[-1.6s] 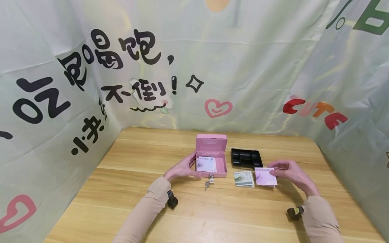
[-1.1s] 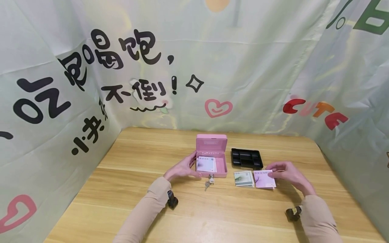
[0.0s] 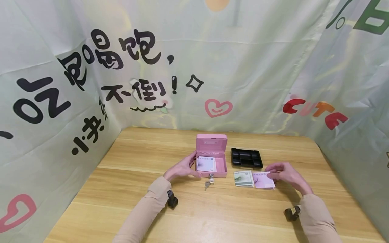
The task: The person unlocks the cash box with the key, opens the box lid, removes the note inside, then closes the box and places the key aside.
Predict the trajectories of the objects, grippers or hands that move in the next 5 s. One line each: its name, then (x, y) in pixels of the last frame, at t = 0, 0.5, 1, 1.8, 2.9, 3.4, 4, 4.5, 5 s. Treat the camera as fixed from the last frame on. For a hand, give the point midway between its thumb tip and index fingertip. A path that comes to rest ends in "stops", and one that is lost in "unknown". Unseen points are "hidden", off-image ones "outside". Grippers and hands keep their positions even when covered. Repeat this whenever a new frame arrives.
right hand: (271, 175) (275, 168) (271, 161) (247, 157) (220, 156) (213, 158) (212, 162) (212, 162) (211, 159)

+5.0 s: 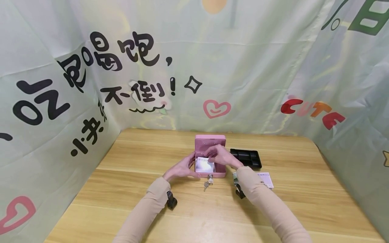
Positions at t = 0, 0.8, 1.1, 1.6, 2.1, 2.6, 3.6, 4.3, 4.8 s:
folded pale blue banknote: (205, 165) (205, 165) (205, 164) (206, 161) (207, 159) (210, 158) (228, 162) (248, 164) (260, 165)
right hand: (210, 160) (212, 162) (213, 160) (214, 155) (216, 152) (221, 152) (239, 156) (258, 158) (271, 159)

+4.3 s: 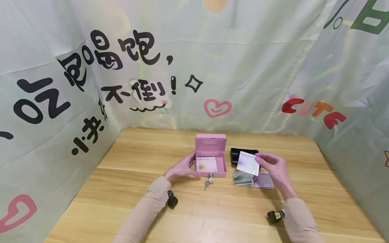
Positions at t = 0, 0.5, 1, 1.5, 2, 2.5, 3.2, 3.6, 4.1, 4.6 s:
folded pale blue banknote: (249, 163) (261, 165) (272, 168) (280, 173) (284, 176) (284, 179) stops
right hand: (258, 158) (272, 159) (281, 161) (288, 165) (290, 169) (291, 172) (290, 172) (291, 171) (292, 166) (281, 161)

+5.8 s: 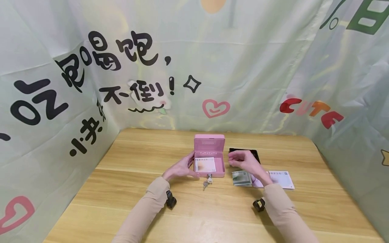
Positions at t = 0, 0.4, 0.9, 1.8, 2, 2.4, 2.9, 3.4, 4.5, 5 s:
folded orange-pink banknote: (205, 165) (205, 165) (205, 165) (205, 165) (205, 165) (205, 164) (205, 163) (205, 162) (207, 159) (213, 158)
right hand: (232, 160) (223, 162) (215, 161) (212, 162) (212, 162) (212, 161) (212, 158) (211, 158) (215, 155) (221, 153)

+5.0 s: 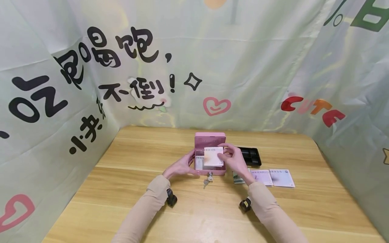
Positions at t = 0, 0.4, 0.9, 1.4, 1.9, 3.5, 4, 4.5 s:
folded orange-pink banknote: (213, 157) (220, 157) (233, 159) (249, 158) (265, 160) hidden hidden hidden
right hand: (222, 152) (228, 152) (242, 154) (258, 153) (274, 156) unknown

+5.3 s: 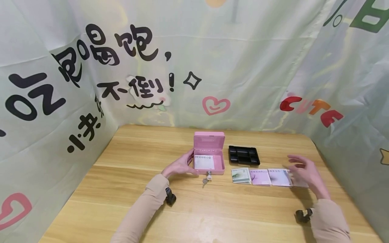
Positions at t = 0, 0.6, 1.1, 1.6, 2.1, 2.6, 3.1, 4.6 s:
right hand: (293, 163) (251, 159) (229, 157) (212, 158) (207, 159) (207, 159) (207, 159) (211, 154)

